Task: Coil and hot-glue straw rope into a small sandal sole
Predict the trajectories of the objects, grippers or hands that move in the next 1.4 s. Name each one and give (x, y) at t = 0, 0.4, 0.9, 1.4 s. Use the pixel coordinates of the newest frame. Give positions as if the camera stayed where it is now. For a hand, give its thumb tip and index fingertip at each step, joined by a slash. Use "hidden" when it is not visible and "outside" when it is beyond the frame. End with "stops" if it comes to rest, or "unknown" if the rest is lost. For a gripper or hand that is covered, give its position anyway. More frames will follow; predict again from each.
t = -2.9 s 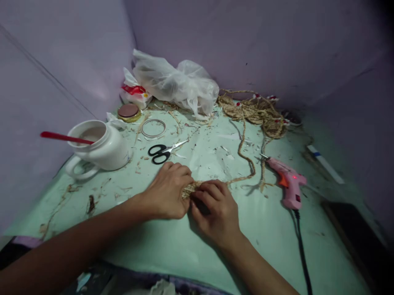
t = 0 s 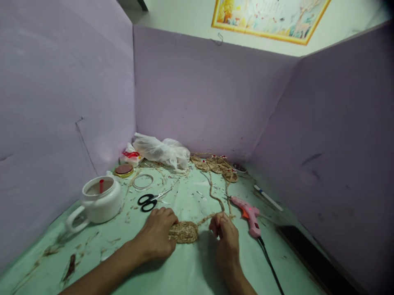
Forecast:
coiled straw rope sole: (183, 232) (184, 231) (188, 225) (188, 225)
left hand: (170, 239)/(177, 229) (177, 242)/(180, 219) (186, 235)/(183, 245) (183, 236)/(183, 250)
right hand: (220, 214)/(218, 229) (204, 213)/(202, 222) (186, 228)/(190, 242) (184, 231)/(191, 245)

